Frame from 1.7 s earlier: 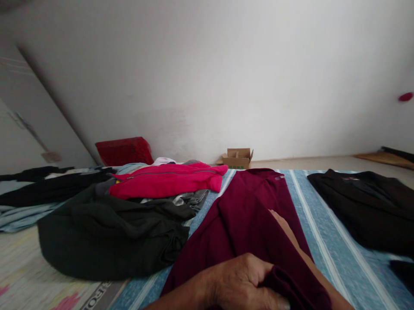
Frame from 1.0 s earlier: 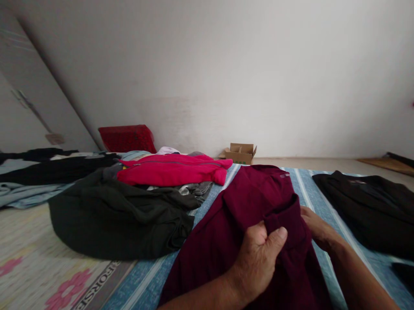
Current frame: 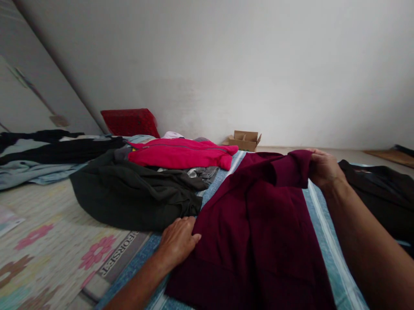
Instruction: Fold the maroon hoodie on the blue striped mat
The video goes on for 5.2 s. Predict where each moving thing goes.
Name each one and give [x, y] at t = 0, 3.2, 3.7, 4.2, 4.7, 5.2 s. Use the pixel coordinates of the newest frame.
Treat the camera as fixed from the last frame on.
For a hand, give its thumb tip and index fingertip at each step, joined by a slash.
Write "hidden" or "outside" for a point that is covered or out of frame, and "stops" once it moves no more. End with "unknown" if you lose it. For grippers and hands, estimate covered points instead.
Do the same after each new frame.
maroon hoodie: [256, 224] [270, 210] [276, 212] [277, 215] [271, 215] [273, 221]
left hand: [196, 234]/[194, 231] [235, 260]/[242, 256] unknown

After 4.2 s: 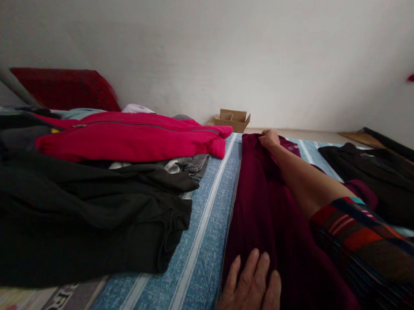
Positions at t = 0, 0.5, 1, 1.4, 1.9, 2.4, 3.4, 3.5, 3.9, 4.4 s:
maroon hoodie: [278, 207] [284, 216] [296, 230] [304, 219] [297, 233] [300, 235] [289, 221] [287, 218] [285, 222] [283, 217]
right hand: [261, 138]/[259, 137] [265, 135]/[267, 136] [267, 156]/[266, 157] [258, 233]/[259, 225] [265, 220]/[267, 206] [270, 221]/[277, 223] [270, 229]/[268, 218] [273, 230]/[268, 214] [276, 231]/[271, 210] [271, 229]/[266, 216]

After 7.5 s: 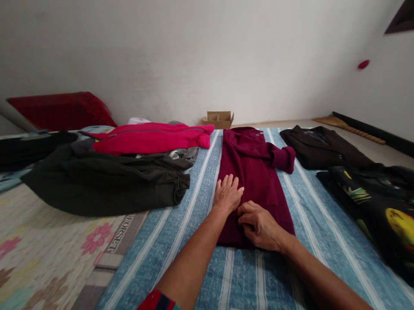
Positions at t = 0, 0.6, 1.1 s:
right hand: [247, 227]/[242, 234] [243, 225]/[245, 234] [248, 191]/[245, 196]

